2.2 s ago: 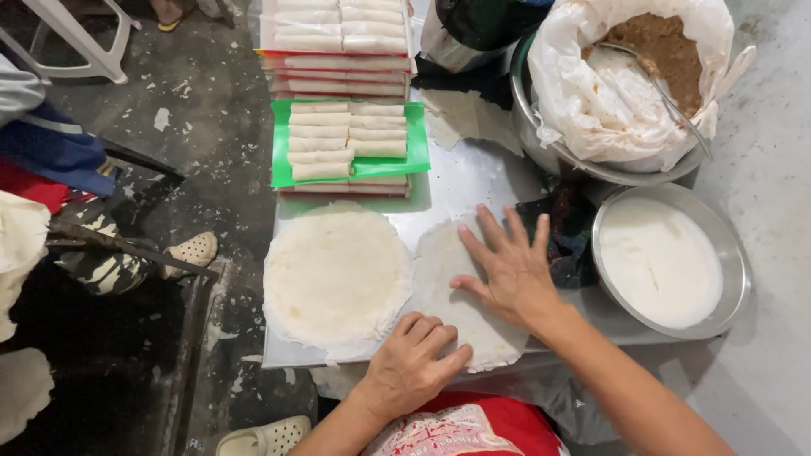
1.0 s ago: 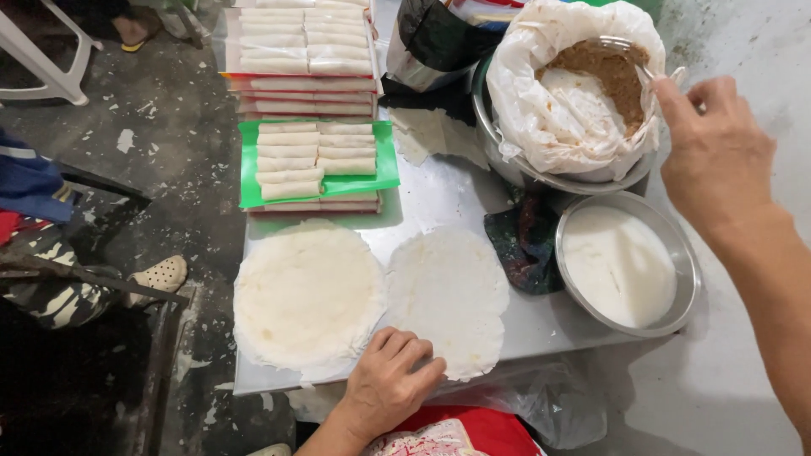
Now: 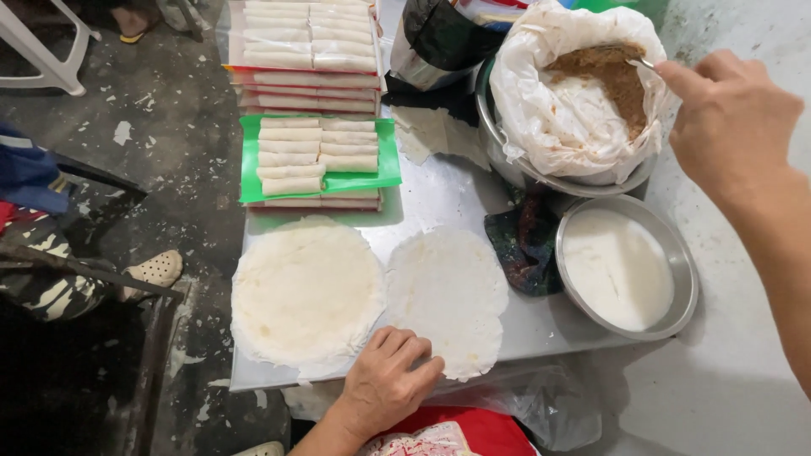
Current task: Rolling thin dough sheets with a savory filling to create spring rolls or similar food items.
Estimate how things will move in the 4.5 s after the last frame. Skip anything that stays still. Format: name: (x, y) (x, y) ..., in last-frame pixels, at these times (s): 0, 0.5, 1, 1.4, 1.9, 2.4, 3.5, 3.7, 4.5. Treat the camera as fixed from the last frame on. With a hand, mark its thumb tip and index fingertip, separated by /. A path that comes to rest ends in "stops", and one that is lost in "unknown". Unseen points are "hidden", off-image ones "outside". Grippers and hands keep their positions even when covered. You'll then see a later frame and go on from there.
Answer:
metal fork: (641, 62) (631, 74) (638, 98) (641, 119) (507, 297) (526, 320) (488, 335) (484, 337) (598, 100)
thin spring roll wrapper: (447, 301) (447, 301) (447, 301) (447, 301) (447, 301) (453, 286) (451, 299) (452, 299) (459, 281)
left hand: (440, 358)/(432, 365) (438, 359)/(432, 366) (437, 359)/(433, 366) (440, 360)/(436, 364) (444, 352)/(437, 357) (451, 331)/(444, 324) (435, 358)/(430, 365) (437, 359)/(430, 366) (436, 284)/(424, 284)
right hand: (703, 100)/(660, 63) (683, 98)/(648, 76) (685, 109)/(648, 98) (667, 167)/(649, 126) (547, 314)/(507, 296) (566, 331)/(536, 322) (531, 352)/(496, 332) (522, 343)/(494, 334) (620, 141)/(596, 115)

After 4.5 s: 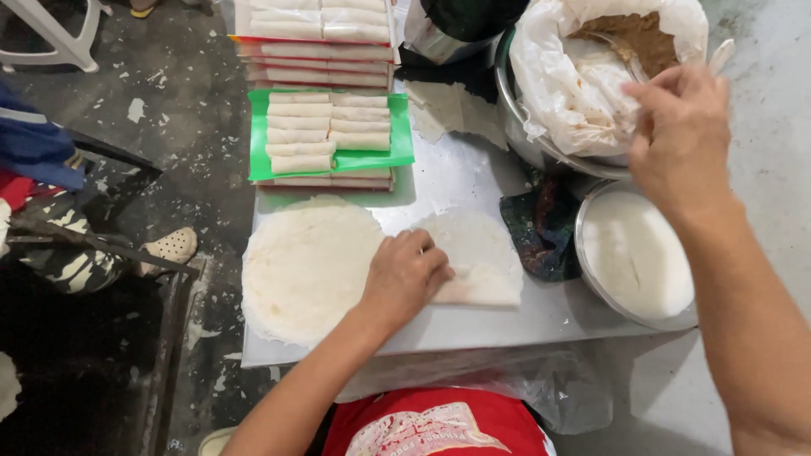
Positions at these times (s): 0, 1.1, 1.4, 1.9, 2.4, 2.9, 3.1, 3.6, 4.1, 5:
metal fork: (632, 70) (642, 85) stops
thin spring roll wrapper: (471, 263) (463, 266) (467, 267) (444, 268) (453, 260) (458, 263) (458, 262) (458, 257) (455, 254) (453, 246)
left hand: (448, 266)/(436, 266) (469, 315)/(459, 304) (444, 297)/(474, 294) (404, 306)/(420, 290) (435, 310)/(449, 303) (442, 297)/(441, 304) (443, 284)/(437, 293) (441, 290)/(442, 290) (435, 275)/(434, 280) (438, 258)/(433, 254)
right hand: (653, 116)/(628, 87) (475, 305)/(473, 304) (504, 320)/(502, 292) (468, 304)/(451, 296) (471, 310)/(454, 309) (461, 299)/(458, 304) (462, 292)/(461, 295) (466, 294)/(465, 293) (472, 268)/(462, 276) (471, 253)/(465, 251)

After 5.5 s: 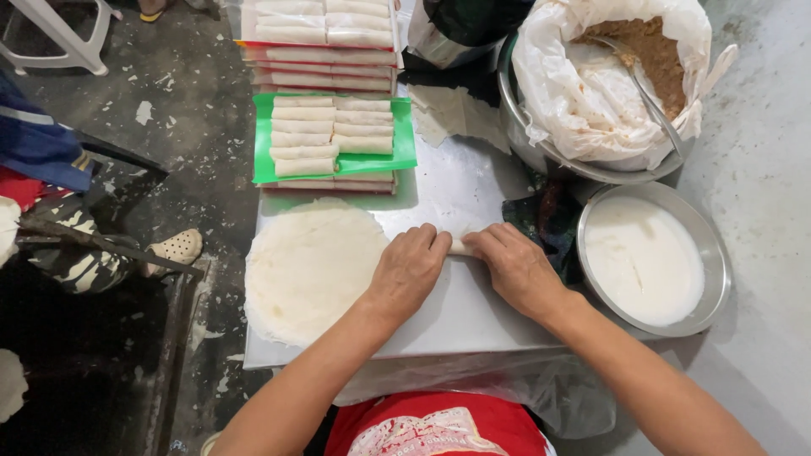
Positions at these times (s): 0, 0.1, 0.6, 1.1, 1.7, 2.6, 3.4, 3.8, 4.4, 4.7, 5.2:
thin spring roll wrapper: (459, 246) (458, 244) (456, 229) (448, 227) (355, 159) stops
stack of round wrappers: (316, 272) (316, 272) (316, 272) (316, 272) (316, 272) (316, 272) (316, 272) (316, 272) (338, 257) (319, 261) (383, 274)
left hand: (431, 249)/(434, 252) (431, 248)/(435, 251) (444, 237)/(442, 214) (443, 238)/(445, 219) (326, 168)/(327, 157) (336, 174)/(330, 157) (339, 161)/(335, 151) (239, 279)/(223, 242) (301, 297)/(267, 256) (295, 287)/(293, 256) (330, 310)/(324, 256)
right hand: (478, 247)/(468, 245) (479, 246)/(469, 248) (468, 241)/(462, 217) (455, 236)/(449, 223) (382, 164)/(377, 153) (385, 165)/(378, 162) (384, 163)/(371, 132) (347, 255)/(337, 249) (304, 278)/(309, 264) (362, 305)/(346, 278) (380, 334)/(380, 313)

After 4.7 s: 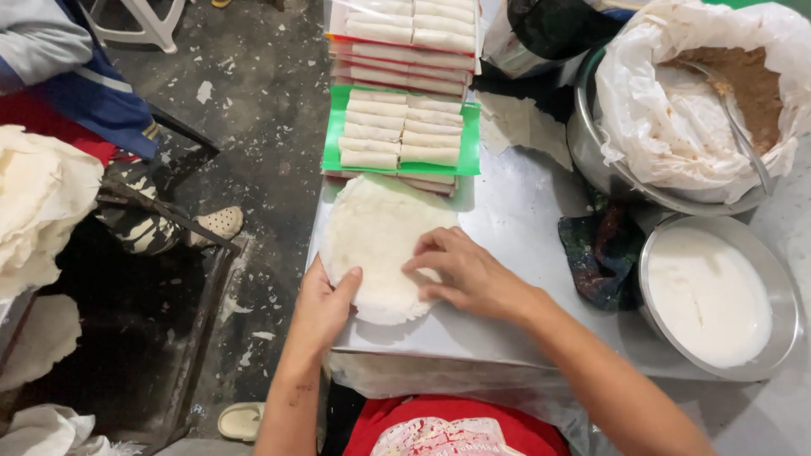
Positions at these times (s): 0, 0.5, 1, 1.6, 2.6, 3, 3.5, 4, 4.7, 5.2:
stack of round wrappers: (387, 248) (449, 269) (460, 260) (449, 258) (459, 261) (444, 280) (397, 253) stops
thin spring roll wrapper: hidden hidden hidden hidden (450, 262) (457, 261) (584, 241) (484, 269) stops
thin spring roll wrapper: hidden hidden hidden hidden hidden hidden hidden hidden (461, 299) (447, 271)
left hand: (355, 271)/(354, 241) (392, 297)/(383, 246) (414, 297)/(400, 263) (382, 270)/(378, 241) (418, 299)/(381, 235) (415, 248)/(413, 215) (345, 237)/(350, 224) (449, 281)/(446, 271) (440, 281)/(441, 263) (445, 282)/(435, 244)
right hand: (418, 298)/(405, 270) (431, 328)/(434, 308) (419, 302)/(427, 295) (446, 319)/(439, 299) (448, 286)/(440, 291) (480, 251)/(464, 254) (636, 205)/(634, 189) (470, 270)/(460, 246) (478, 274)/(465, 265) (499, 256)/(488, 245)

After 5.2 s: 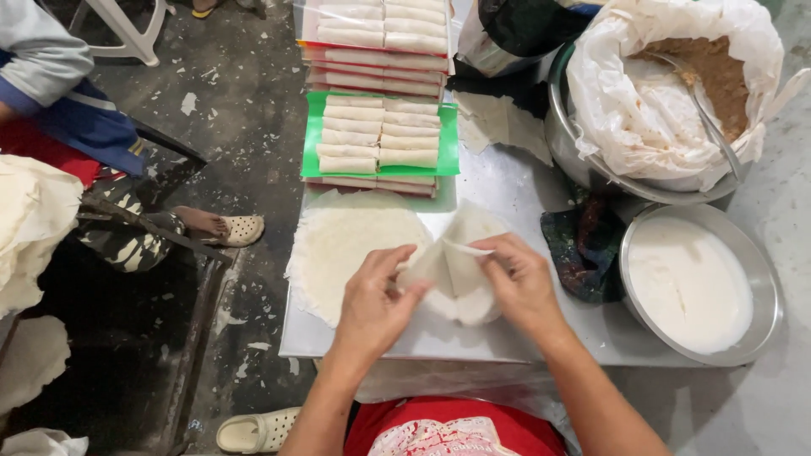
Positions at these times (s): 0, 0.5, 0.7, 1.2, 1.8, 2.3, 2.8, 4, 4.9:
metal fork: (699, 106) (699, 106) (699, 106) (699, 106) (699, 106) (699, 106) (699, 106) (711, 109) (761, 12)
thin spring roll wrapper: (469, 266) (468, 288) (464, 270) (498, 267) (529, 269) (496, 279) (500, 299) stops
thin spring roll wrapper: (428, 274) (444, 310) (401, 282) (395, 266) (371, 262) stops
left hand: (426, 284)/(414, 247) (435, 269)/(450, 262) (373, 257)/(384, 253) (355, 230)/(355, 245) (325, 232)/(309, 199) (501, 359)/(475, 336) (482, 342)/(490, 356) (487, 348)/(487, 361) (486, 347)/(485, 361)
right hand: (480, 256)/(469, 245) (458, 274)/(451, 253) (502, 239)/(489, 238) (539, 230)/(532, 239) (529, 240)/(521, 234) (604, 271)/(612, 240) (556, 281)/(568, 244) (742, 163)/(732, 130) outside/(798, 34)

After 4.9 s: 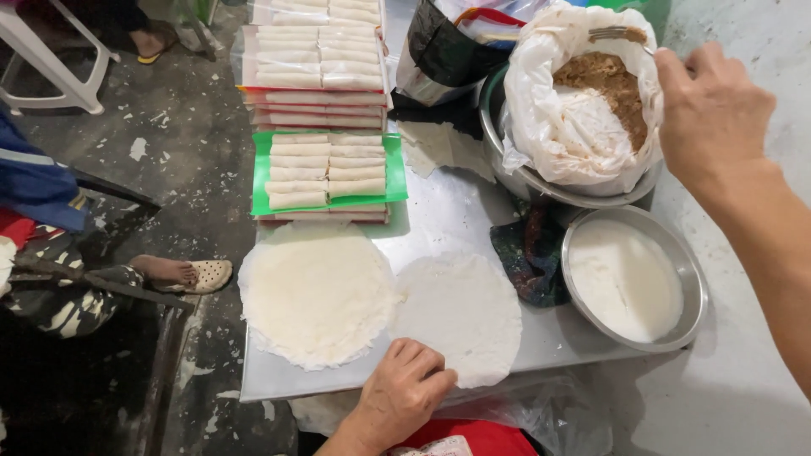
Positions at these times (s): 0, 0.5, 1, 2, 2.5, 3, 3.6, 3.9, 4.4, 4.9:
metal fork: (637, 42) (640, 83) (633, 121) (501, 336) (496, 321) (620, 135) (611, 132) stops
thin spring roll wrapper: (459, 317) (459, 317) (459, 317) (459, 317) (459, 317) (460, 312) (470, 292) (454, 285) (455, 288) (463, 286)
left hand: (445, 364)/(445, 379) (444, 363)/(447, 376) (440, 363)/(450, 367) (448, 373)/(446, 367) (444, 364)/(440, 372) (448, 351)/(445, 363) (441, 285)/(438, 285) (449, 336)/(447, 321) (456, 320)/(450, 317) (453, 310)/(464, 302)
right hand: (690, 92)/(670, 58) (688, 128)/(652, 93) (692, 143)/(650, 128) (541, 346)/(503, 335) (534, 332)/(502, 320) (667, 189)/(629, 145) (503, 265)/(490, 270) (458, 326)/(458, 322) (464, 317)/(465, 324) (504, 314)/(497, 308)

